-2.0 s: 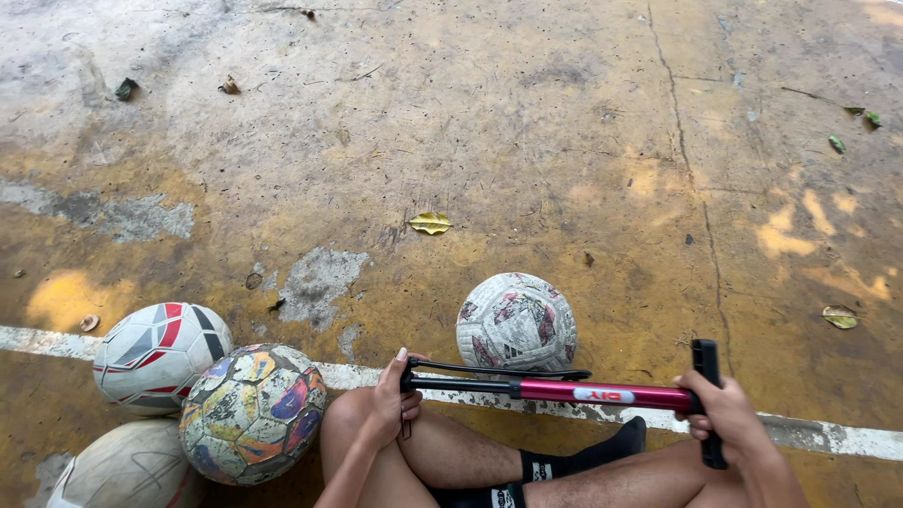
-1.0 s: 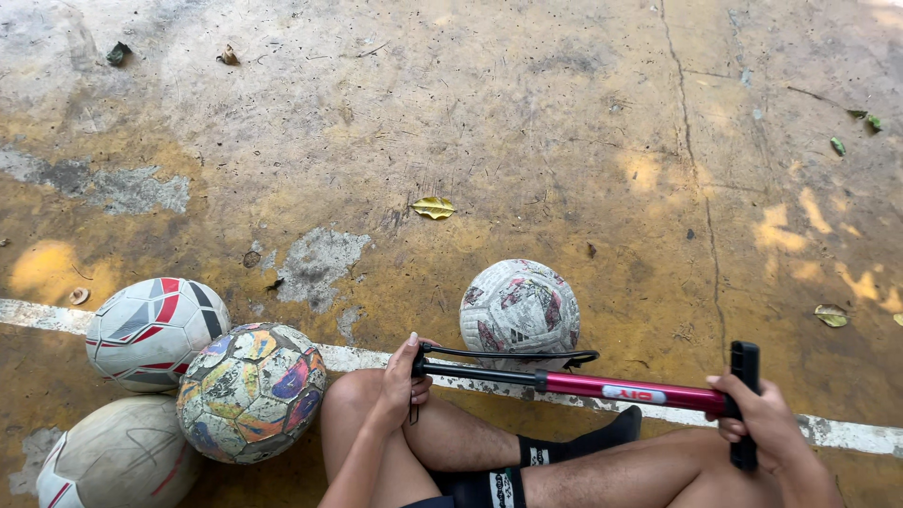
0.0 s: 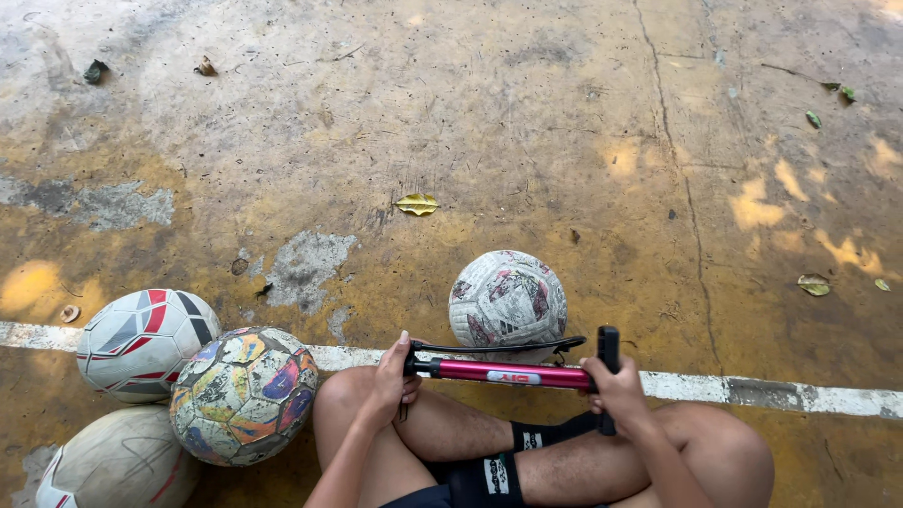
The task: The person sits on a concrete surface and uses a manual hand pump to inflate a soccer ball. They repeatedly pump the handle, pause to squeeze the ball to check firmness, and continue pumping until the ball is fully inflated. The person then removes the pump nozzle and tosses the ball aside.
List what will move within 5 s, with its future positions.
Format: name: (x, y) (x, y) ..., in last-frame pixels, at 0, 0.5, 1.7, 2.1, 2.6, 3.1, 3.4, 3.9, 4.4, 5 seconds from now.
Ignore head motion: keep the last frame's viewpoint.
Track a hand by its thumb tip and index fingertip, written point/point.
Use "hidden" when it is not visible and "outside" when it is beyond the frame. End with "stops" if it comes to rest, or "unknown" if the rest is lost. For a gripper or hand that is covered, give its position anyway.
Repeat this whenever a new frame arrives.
pink and black hand pump: (508, 374) (595, 371) (581, 375) (484, 373) (589, 369) (514, 373) (488, 374) (597, 376) (503, 368) (580, 375)
left hand: (405, 333)/(429, 350) (395, 331)/(418, 345) (401, 333)/(406, 355) (393, 335)/(401, 361) (397, 331)/(424, 353) (395, 331)/(418, 357) (400, 332)/(421, 358) (400, 333)/(427, 353) (389, 333)/(416, 328) (392, 333)/(415, 327)
right hand: (583, 359)/(593, 368) (683, 353)/(699, 362) (665, 359)/(679, 368) (554, 358)/(568, 375) (673, 350)/(682, 362) (591, 357)/(596, 370) (561, 365)/(564, 376) (687, 359)/(707, 369) (580, 351)/(582, 365) (664, 353)/(677, 366)

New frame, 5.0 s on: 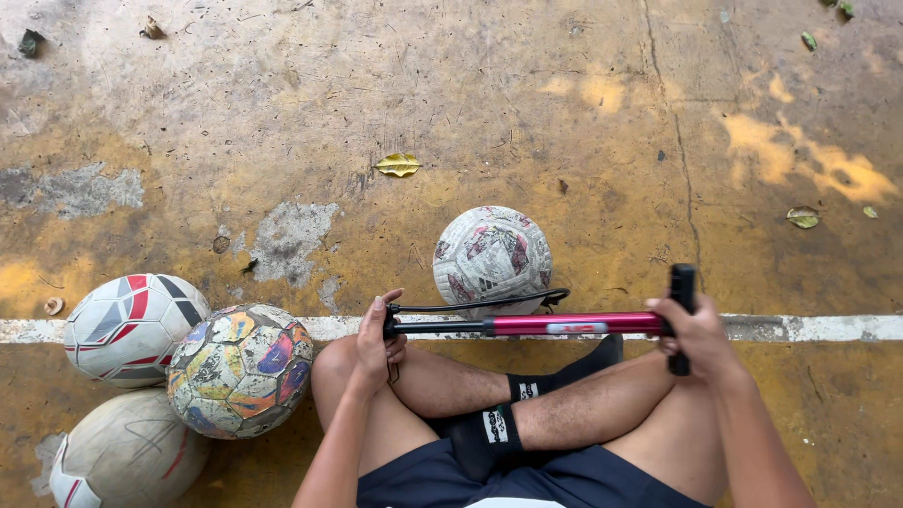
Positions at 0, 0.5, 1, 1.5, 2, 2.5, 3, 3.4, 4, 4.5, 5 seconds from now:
pink and black hand pump: (567, 325) (482, 338) (560, 326) (506, 330) (514, 328) (559, 330) (476, 333) (578, 326) (493, 332) (540, 322) (521, 328)
left hand: (377, 300)/(401, 292) (382, 309)/(412, 305) (379, 297)/(403, 293) (382, 304)/(413, 304) (384, 299)/(415, 302) (380, 303)/(412, 305) (382, 302)/(415, 307) (385, 298)/(415, 305) (383, 300)/(414, 305) (384, 294)/(416, 300) (381, 300)/(408, 311)
right hand: (648, 296)/(662, 307) (555, 320)/(560, 331) (638, 301)/(653, 311) (582, 305)/(588, 318) (590, 303)/(600, 316) (642, 302)/(654, 317) (548, 315)/(552, 327) (663, 301)/(675, 313) (564, 314)/(573, 325) (617, 297)/(639, 301) (598, 304)/(607, 314)

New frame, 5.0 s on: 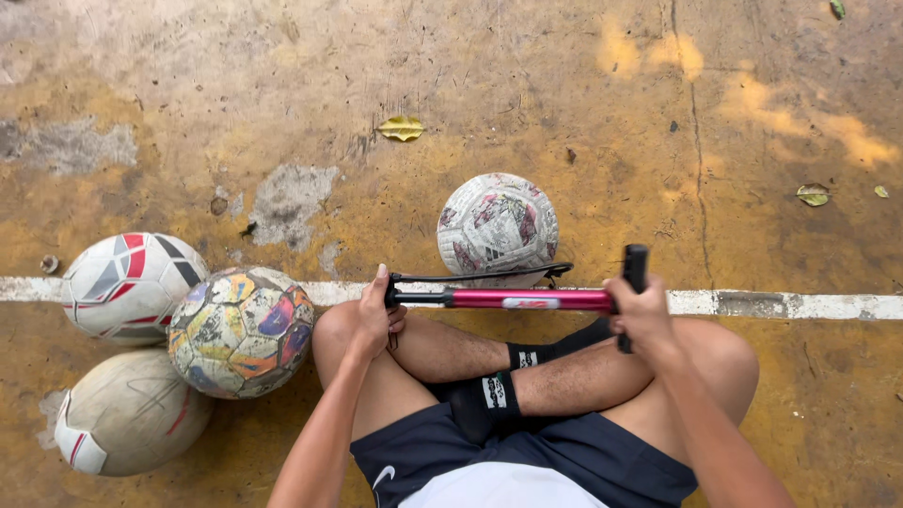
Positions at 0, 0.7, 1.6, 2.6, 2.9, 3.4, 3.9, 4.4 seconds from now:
pink and black hand pump: (525, 299) (605, 302) (503, 300) (482, 301) (557, 304) (545, 305) (483, 307) (564, 299)
left hand: (384, 267)/(411, 279) (387, 266)/(408, 289) (395, 269)/(422, 279) (390, 265)/(412, 290) (397, 265)/(412, 294) (384, 266)/(397, 297) (393, 265)/(404, 296) (383, 263)/(395, 295)
right hand: (604, 278)/(613, 288) (697, 279)/(711, 292) (575, 281)/(585, 292) (554, 287)/(559, 297) (643, 284)/(656, 290) (631, 286)/(640, 296) (555, 298)/(559, 310) (650, 276)/(661, 287)

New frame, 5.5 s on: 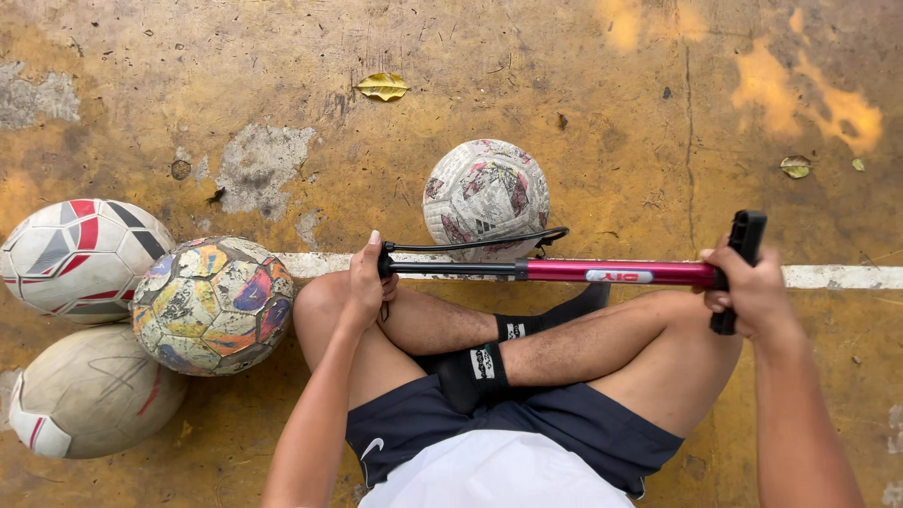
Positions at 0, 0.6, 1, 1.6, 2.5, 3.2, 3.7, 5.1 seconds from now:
pink and black hand pump: (607, 272) (468, 279) (539, 275) (504, 275) (472, 321) (448, 378) stops
white soccer ball with maroon pattern: (485, 200) (485, 200) (485, 200) (485, 200) (485, 200) (490, 200) (489, 190) (499, 174)
left hand: (376, 235)/(374, 264) (359, 239)/(378, 268) (375, 235)/(391, 270) (364, 241)/(385, 272) (410, 295)/(401, 263) (481, 205)/(435, 166) (495, 189)/(443, 145) (494, 171)/(493, 134)
right hand: (705, 250)/(721, 254) (552, 266)/(555, 278) (619, 245)/(640, 260) (585, 252)/(592, 265) (570, 301)/(563, 297) (483, 213)/(507, 147) (487, 200)/(513, 142) (492, 178)/(496, 138)

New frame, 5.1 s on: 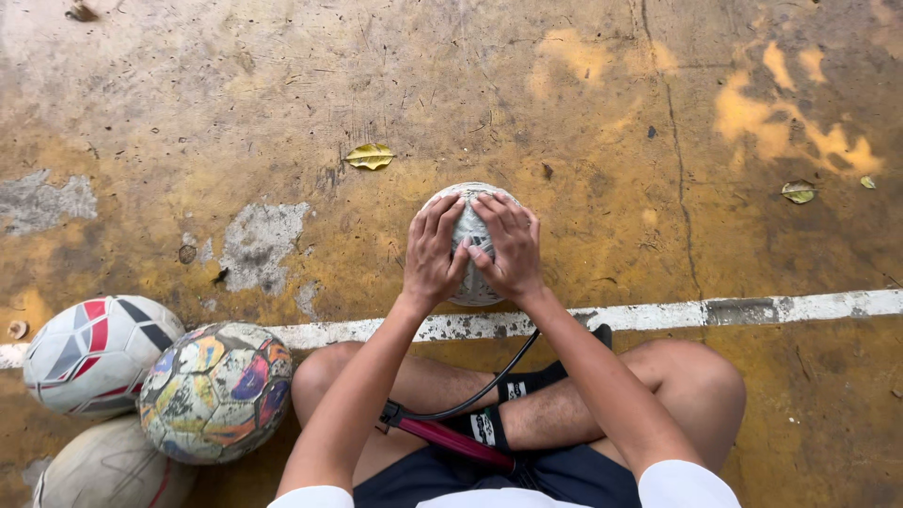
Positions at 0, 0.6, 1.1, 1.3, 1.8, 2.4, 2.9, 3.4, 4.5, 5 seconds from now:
pink and black hand pump: (451, 439) (451, 439) (451, 439) (451, 439) (451, 439) (451, 439) (446, 455) (441, 461) (464, 395) (529, 357)
white soccer ball with maroon pattern: (473, 243) (471, 290) (467, 307) (464, 306) (446, 289) (460, 332) stops
left hand: (468, 240)/(464, 203) (454, 270)/(413, 211) (373, 259)/(354, 232) (448, 298)/(403, 240) (454, 286)/(411, 235) (413, 340)/(406, 289) (395, 486)/(400, 448) (393, 451)/(371, 444) (379, 369)/(382, 362) (349, 324)/(375, 357)
right hand: (467, 246)/(469, 204) (520, 249)/(524, 209) (557, 242)/(560, 210) (497, 290)/(520, 232) (461, 282)/(499, 223) outside/(502, 481) (510, 481)/(509, 457) outside/(520, 442) (546, 401)/(527, 387) (621, 349)/(617, 346)

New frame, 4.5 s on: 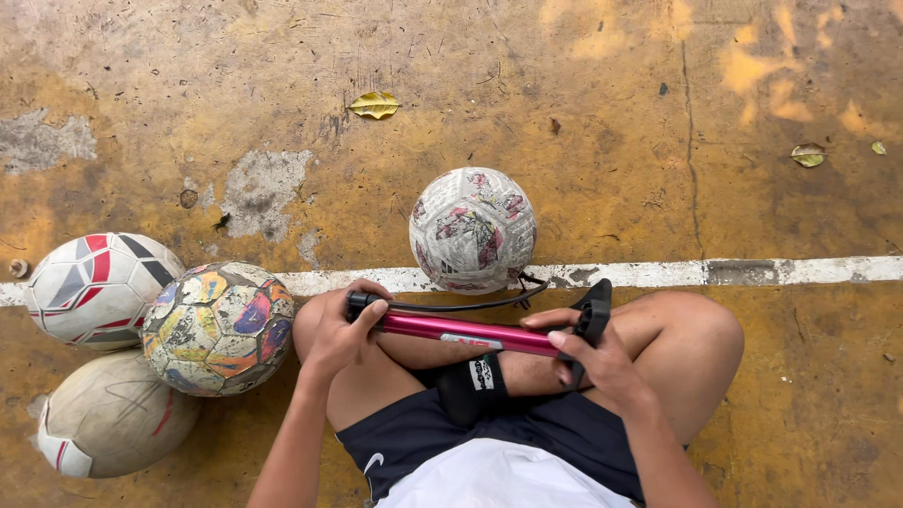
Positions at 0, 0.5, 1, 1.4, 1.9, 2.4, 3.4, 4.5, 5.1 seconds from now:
pink and black hand pump: (468, 334) (534, 301) (504, 280) (551, 280) (499, 274) (567, 269) (534, 282) (500, 272) (560, 258)
left hand: (386, 302)/(389, 297) (357, 257)/(381, 294) (360, 236)/(373, 264) (364, 236)/(376, 249) (381, 231)/(393, 255) (370, 221)/(379, 248) (371, 235)/(390, 264) (379, 230)/(395, 260) (312, 227)/(337, 262)
right hand: (551, 336)/(532, 323) (628, 290)/(624, 287) (594, 273)/(589, 271) (653, 269)/(650, 274) (588, 257)/(572, 263) (677, 253)/(674, 267) (644, 266)/(639, 272) (589, 254)/(590, 258) (663, 234)/(661, 237)

